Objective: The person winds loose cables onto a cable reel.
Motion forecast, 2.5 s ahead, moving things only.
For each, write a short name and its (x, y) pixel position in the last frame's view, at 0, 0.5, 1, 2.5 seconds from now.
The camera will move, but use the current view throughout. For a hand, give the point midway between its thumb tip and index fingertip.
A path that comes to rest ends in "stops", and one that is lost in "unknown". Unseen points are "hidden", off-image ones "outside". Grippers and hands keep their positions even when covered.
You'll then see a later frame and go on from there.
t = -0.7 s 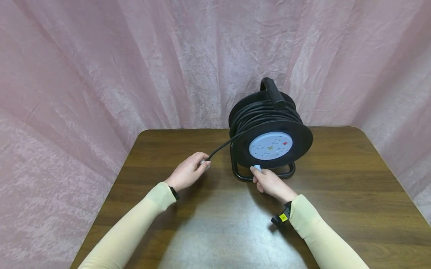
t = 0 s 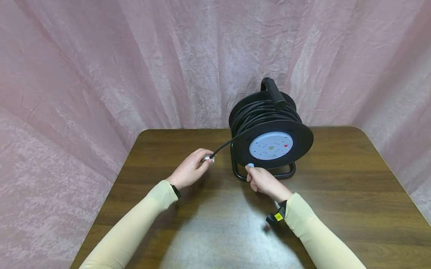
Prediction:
black cable with white plug: (217, 151) (217, 145) (219, 143) hidden
left hand: (212, 158) (210, 151) (211, 146) unknown

